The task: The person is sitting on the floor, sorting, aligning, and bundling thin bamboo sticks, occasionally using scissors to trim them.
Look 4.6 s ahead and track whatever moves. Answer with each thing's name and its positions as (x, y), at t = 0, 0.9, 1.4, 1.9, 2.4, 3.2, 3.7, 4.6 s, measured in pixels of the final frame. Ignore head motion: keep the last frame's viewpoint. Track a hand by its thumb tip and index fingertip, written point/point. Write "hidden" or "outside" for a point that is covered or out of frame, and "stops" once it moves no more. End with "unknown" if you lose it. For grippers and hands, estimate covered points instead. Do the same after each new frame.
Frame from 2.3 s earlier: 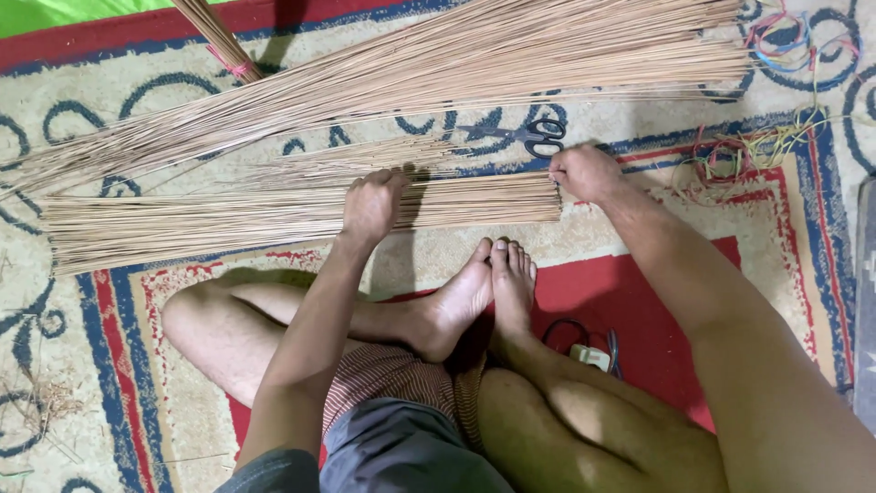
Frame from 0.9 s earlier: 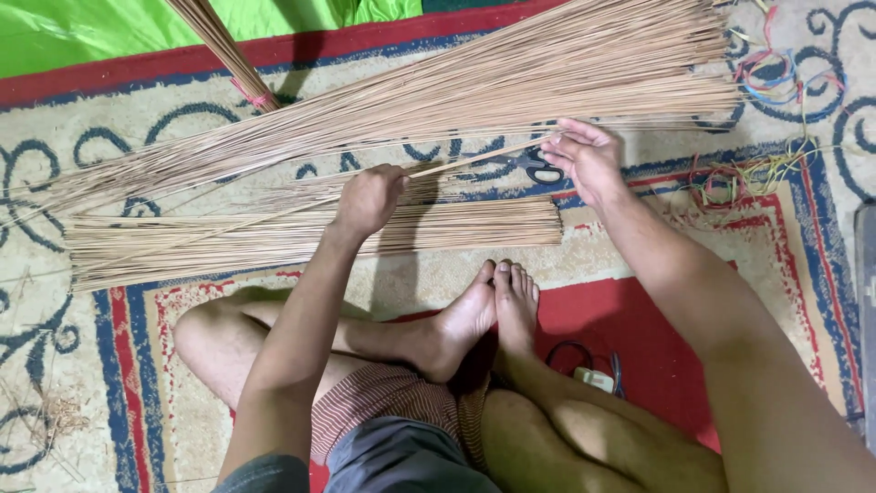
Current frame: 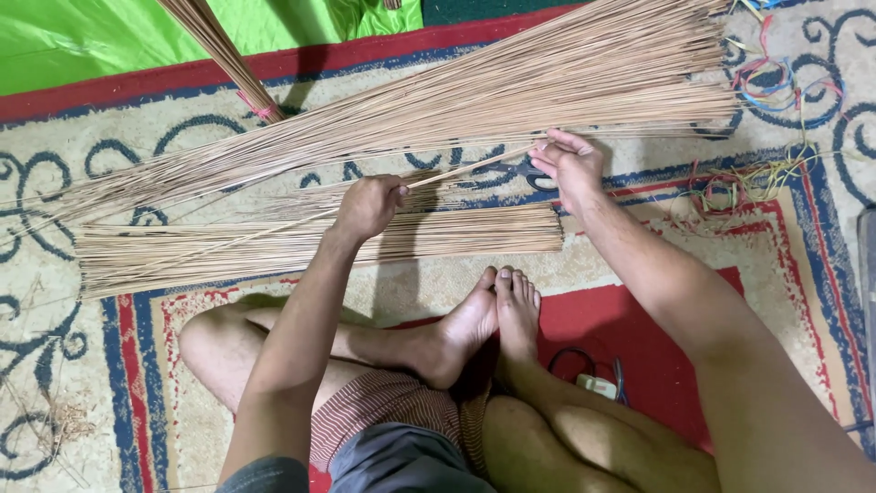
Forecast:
small bunch of thin bamboo sticks: (335, 211) (363, 210) (384, 210) (428, 210) (444, 213) (503, 223) (516, 225) (526, 236)
left hand: (402, 192)/(408, 199) (405, 213)/(417, 213) (395, 217)/(405, 217) (416, 223)/(423, 218) (413, 220)/(421, 223) (392, 215)/(398, 214) (387, 209)/(376, 209) (361, 203)/(361, 189)
right hand: (544, 143)/(553, 127) (495, 209)/(495, 211) (514, 208)/(509, 211) (485, 214)/(479, 215) (469, 218)/(460, 218) (471, 222)/(467, 228) (470, 217)/(461, 222) (527, 189)/(523, 188)

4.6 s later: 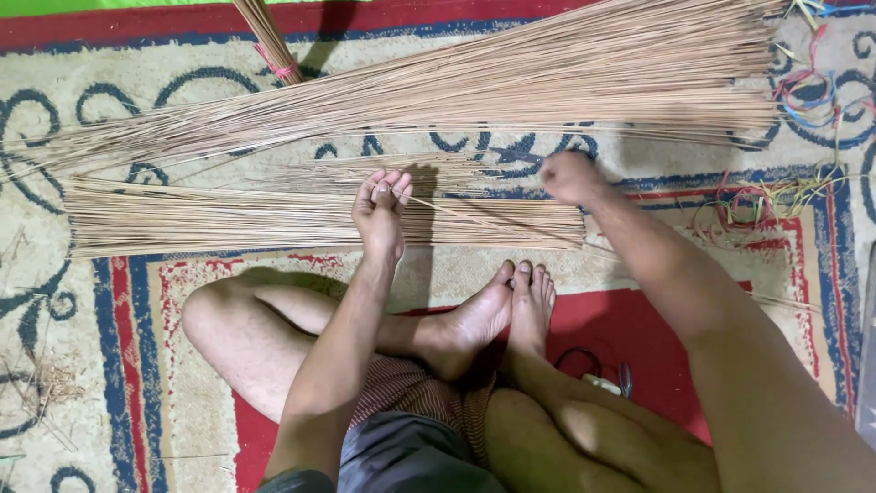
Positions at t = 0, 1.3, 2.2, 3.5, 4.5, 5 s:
black-handled scissors: (537, 160) (411, 173) (394, 183) (417, 195) (537, 150) (542, 151)
small bunch of thin bamboo sticks: (547, 234) (514, 242) (515, 250) (550, 273) (587, 253) (579, 241)
left hand: (379, 186)/(380, 171) (372, 198)/(374, 184) (385, 201)/(390, 187) (402, 213)/(409, 201) (397, 198)/(397, 185) (390, 183)/(391, 171)
right hand: (548, 184)/(542, 182) (429, 203)/(459, 171) (409, 205)/(433, 174) (448, 192)/(453, 182) (559, 171)/(567, 161) (492, 192)/(496, 201)

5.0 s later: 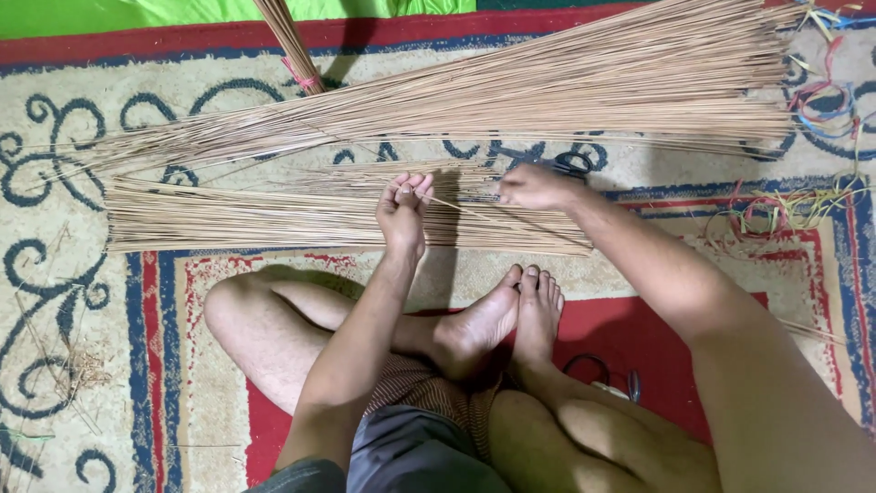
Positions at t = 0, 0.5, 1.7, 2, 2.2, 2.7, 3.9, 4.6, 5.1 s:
small bunch of thin bamboo sticks: (589, 248) (579, 205) (543, 186) (449, 182) (427, 189) (374, 195) (363, 204) hidden hidden
left hand: (403, 186)/(404, 175) (344, 164)/(341, 151) (456, 198)/(466, 195) (393, 195)/(401, 192) (406, 199)/(407, 196) (424, 201)/(433, 199) (442, 224)/(442, 206) (348, 175)/(356, 164) (363, 166)/(374, 148)
right hand: (502, 198)/(507, 207) (502, 196)/(493, 205) (488, 193)/(486, 201) (549, 181)/(547, 188) (540, 186)/(534, 192) (581, 187)/(571, 196) (592, 222)/(593, 212) (570, 181)/(561, 187) (509, 161)/(509, 173)

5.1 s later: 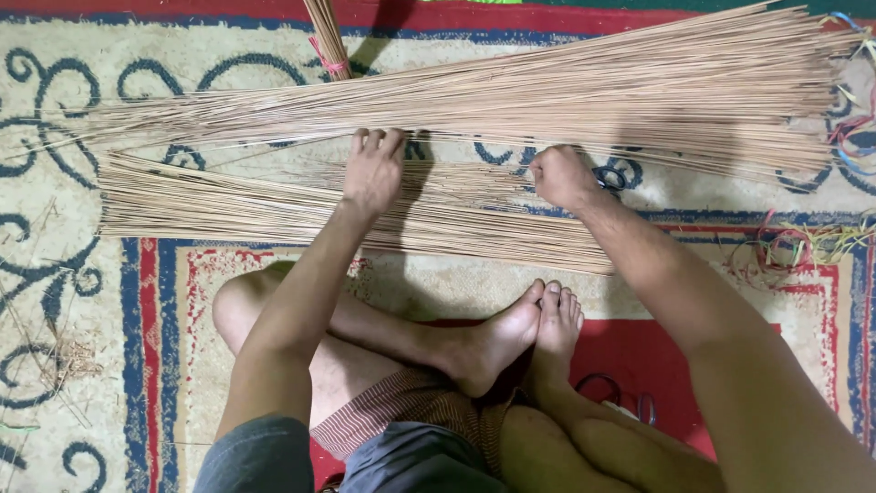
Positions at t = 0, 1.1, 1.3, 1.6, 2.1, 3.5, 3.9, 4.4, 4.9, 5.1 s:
small bunch of thin bamboo sticks: hidden hidden hidden (451, 146) (408, 186) (380, 213) (388, 204) (379, 227) stops
left hand: (387, 165)/(400, 146) (384, 123)/(383, 125) (383, 123)/(383, 125) (405, 156)/(412, 147) (388, 192)/(388, 192) (509, 207)/(514, 206) (521, 208)/(520, 207) (515, 245)/(515, 244) (520, 253)/(516, 248) (522, 250)/(517, 246)
right hand: (540, 172)/(539, 184) (542, 175)/(542, 185) (540, 174)/(539, 185) (497, 167)/(491, 148) (542, 179)/(538, 179) (555, 207)/(549, 203) (631, 213)/(626, 217) (597, 249)/(600, 246) (591, 251)/(599, 252) (603, 255)/(605, 252)

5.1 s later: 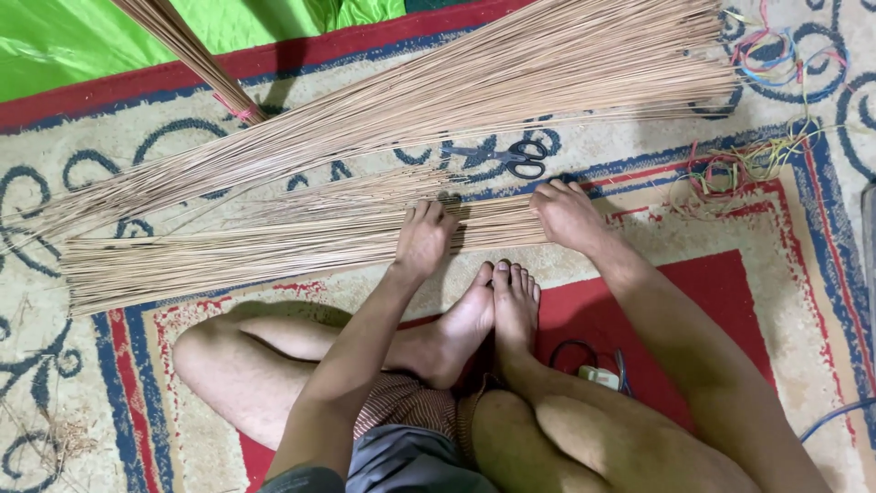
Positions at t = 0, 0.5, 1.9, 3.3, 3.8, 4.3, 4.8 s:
small bunch of thin bamboo sticks: (312, 231) (318, 225) (355, 219) (421, 216) (444, 210) (468, 209) (494, 231)
left hand: (455, 227)/(450, 224) (432, 200)/(430, 205) (412, 220)/(414, 222) (430, 231)/(441, 226) (394, 226)/(405, 224) (377, 216)/(383, 217) (424, 211)/(427, 198)
right hand: (537, 213)/(539, 210) (542, 163)/(553, 146) (487, 212)/(488, 210) (470, 220)/(469, 220) (485, 216)/(486, 216) (497, 218)/(493, 220) (460, 220)/(450, 226)

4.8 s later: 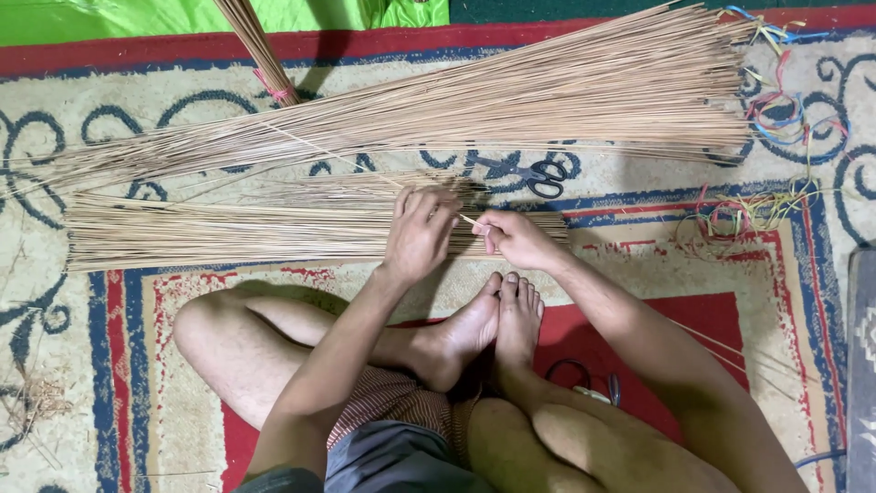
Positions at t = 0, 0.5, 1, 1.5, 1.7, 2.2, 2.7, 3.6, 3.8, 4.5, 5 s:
black-handled scissors: (524, 173) (524, 173) (524, 173) (522, 179) (504, 182) (462, 210) (459, 214) (483, 197) (513, 177) (520, 179) (520, 179)
small bunch of thin bamboo sticks: (520, 246) (518, 245) (515, 253) (530, 286) (528, 294) (534, 306) (538, 314) (583, 331) (583, 315) (557, 245) (584, 210)
left hand: (454, 219)/(459, 207) (400, 188)/(402, 170) (401, 196)/(402, 182) (398, 214)/(396, 196) (401, 219)/(400, 201) (416, 230)/(420, 213) (424, 236)/(430, 221) (428, 244)/(433, 232) (411, 234)/(412, 223) (314, 191)/(311, 182) (431, 231)/(441, 225)
right hand: (489, 232)/(477, 237) (497, 232)/(491, 235) (500, 238)/(491, 238) (542, 203)/(552, 191) (530, 207)/(530, 191) (473, 236)/(503, 212) (475, 240)/(501, 215) (497, 222)/(515, 212) (531, 205)/(541, 197) (491, 226)/(487, 240) (471, 221)/(462, 224)

